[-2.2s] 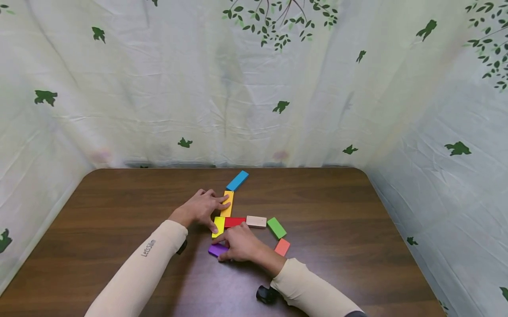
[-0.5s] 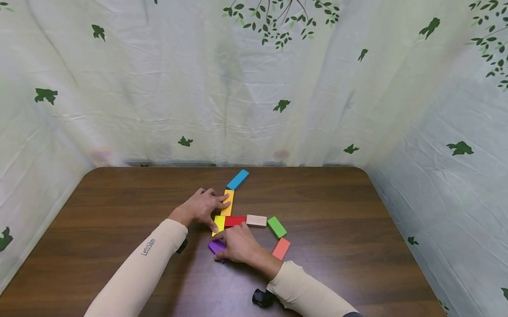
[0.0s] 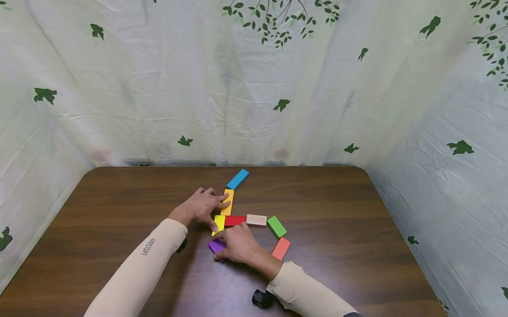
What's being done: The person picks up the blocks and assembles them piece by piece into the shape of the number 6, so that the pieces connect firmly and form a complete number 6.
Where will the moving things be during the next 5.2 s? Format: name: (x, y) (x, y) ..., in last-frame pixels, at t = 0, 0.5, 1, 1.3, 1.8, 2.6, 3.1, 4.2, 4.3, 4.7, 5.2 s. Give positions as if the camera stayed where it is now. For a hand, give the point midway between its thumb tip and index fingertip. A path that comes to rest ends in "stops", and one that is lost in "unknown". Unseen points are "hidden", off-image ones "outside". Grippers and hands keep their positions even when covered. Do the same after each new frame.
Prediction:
salmon pink block: (280, 248) (280, 248) (280, 248) (280, 248) (280, 248) (281, 250) (281, 251) (268, 253) (266, 253) (257, 255) (249, 256)
right hand: (205, 249) (205, 248) (205, 249) (208, 246) (236, 241) (268, 252) (271, 253) (258, 257) (256, 257) (247, 257) (238, 260)

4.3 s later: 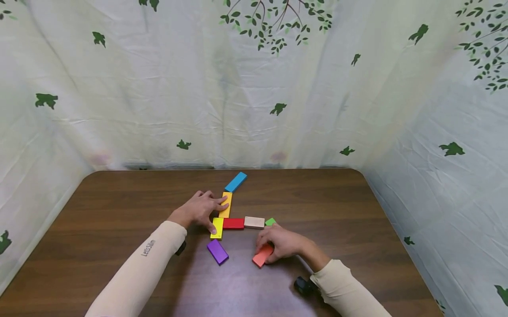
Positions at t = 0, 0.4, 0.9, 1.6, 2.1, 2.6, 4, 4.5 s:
salmon pink block: (264, 254) (255, 256) (247, 257) (239, 261) stops
right hand: (254, 258) (245, 259) (236, 261) (228, 263) stops

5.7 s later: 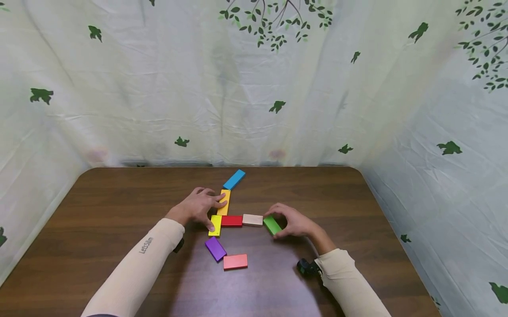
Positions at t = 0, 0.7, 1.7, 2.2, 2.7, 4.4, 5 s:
green block: (272, 226) (273, 228) (271, 238) (265, 243) (259, 248) (257, 248) (256, 250)
right hand: (261, 227) (263, 227) (260, 239) (254, 244) (249, 248) (245, 248) (246, 223)

